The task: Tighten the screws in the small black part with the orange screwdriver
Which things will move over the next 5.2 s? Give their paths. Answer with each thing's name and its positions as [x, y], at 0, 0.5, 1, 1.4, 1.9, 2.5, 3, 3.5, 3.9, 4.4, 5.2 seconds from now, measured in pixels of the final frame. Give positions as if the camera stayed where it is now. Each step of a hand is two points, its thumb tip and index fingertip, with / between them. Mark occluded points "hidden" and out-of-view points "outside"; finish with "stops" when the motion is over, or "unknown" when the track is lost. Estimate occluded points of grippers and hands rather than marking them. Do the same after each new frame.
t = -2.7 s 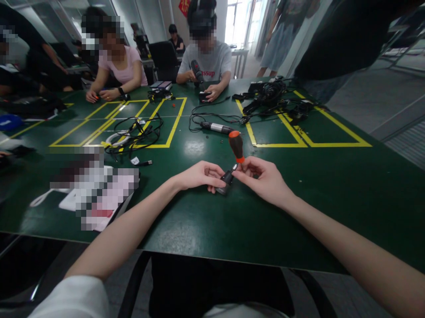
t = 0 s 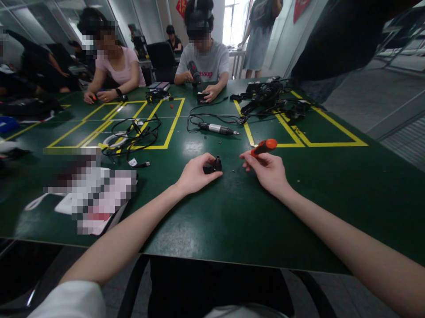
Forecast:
orange and black screwdriver: [260, 149] [263, 147] [259, 148] [254, 147] [269, 151] [261, 155] [259, 152] [249, 156] [245, 155] [244, 152] [248, 154]
small black plastic part: [212, 166] [213, 168] [214, 169] [215, 169] [218, 174] [222, 179] [223, 178] stops
left hand: [240, 173]/[235, 166] [237, 176]/[237, 168] [241, 179]/[239, 168] [240, 180]/[239, 168] [243, 181]/[239, 174] [249, 190]/[236, 183] [245, 187]/[243, 181] [246, 190]/[241, 185] [242, 186]/[244, 182] [243, 187]/[244, 181] [247, 190]/[244, 182]
right hand: [260, 156]/[258, 160] [261, 156]/[256, 160] [257, 158]/[254, 163] [253, 163]/[251, 169] [258, 164]/[254, 172] [257, 169]/[251, 175] [256, 169]/[250, 174] [249, 174]/[256, 177] [251, 173]/[253, 173] stops

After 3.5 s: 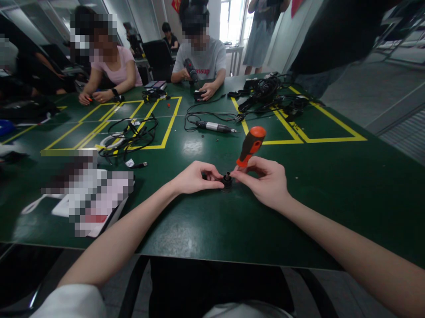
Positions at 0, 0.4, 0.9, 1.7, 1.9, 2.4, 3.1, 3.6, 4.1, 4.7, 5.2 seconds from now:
right hand: [246, 173]/[254, 176] [249, 172]/[250, 171] [252, 170]/[250, 171] [251, 170]/[253, 171] [252, 170]/[256, 167] [256, 168]/[254, 168] [256, 169]/[256, 168] [258, 166]/[255, 168] [249, 172]/[257, 170] [250, 171]/[256, 172] [252, 171]/[257, 171]

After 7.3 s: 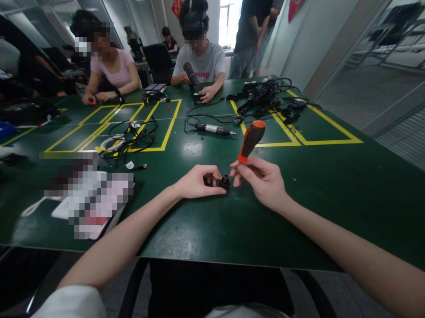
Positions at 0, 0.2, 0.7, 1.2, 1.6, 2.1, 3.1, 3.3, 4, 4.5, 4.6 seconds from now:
orange and black screwdriver: [246, 150] [248, 157] [248, 155] [243, 156] [246, 160] [243, 153] [246, 153] [244, 151] [250, 157] stops
left hand: [246, 193]/[235, 186] [247, 194]/[234, 186] [243, 195]/[240, 179] [238, 193]/[241, 180] [245, 184]/[242, 180] [245, 183]/[242, 180] [246, 183]/[242, 181] [246, 183]/[242, 181] [249, 176]/[241, 181] stops
right hand: [255, 167]/[251, 170] [249, 173]/[256, 172] [253, 171]/[254, 172] [246, 177]/[254, 171] [249, 176]/[253, 173] [255, 169]/[250, 171] stops

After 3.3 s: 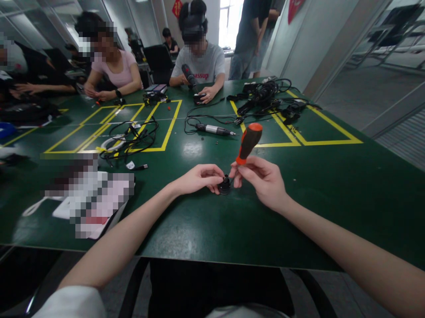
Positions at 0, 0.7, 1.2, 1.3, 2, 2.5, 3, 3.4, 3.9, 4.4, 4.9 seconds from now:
left hand: [246, 183]/[242, 181] [249, 176]/[242, 181] [247, 177]/[242, 181] [247, 177]/[242, 181] [251, 192]/[242, 180] [247, 191]/[244, 181] [247, 178]/[244, 181] [248, 177]/[246, 180] [249, 177]/[247, 180] [248, 177]/[247, 179] [246, 181]/[246, 179]
right hand: [257, 168]/[253, 169] [255, 169]/[258, 171] [256, 168]/[255, 168] [255, 169]/[259, 170] [253, 169]/[258, 171] [256, 167]/[255, 167] [249, 175]/[254, 174] [256, 172]/[255, 171] [256, 170]/[253, 175] [253, 171]/[256, 175] [249, 175]/[256, 174]

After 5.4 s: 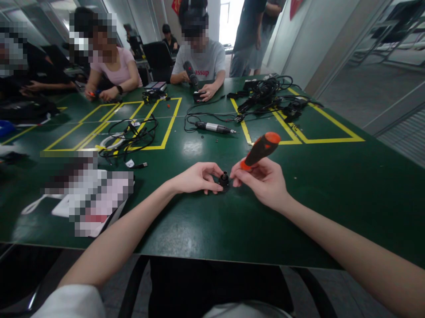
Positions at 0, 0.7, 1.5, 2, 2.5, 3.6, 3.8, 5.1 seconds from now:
orange and black screwdriver: [253, 157] [252, 152] [249, 156] [249, 156] [250, 157] [243, 152] [250, 156] [247, 154]

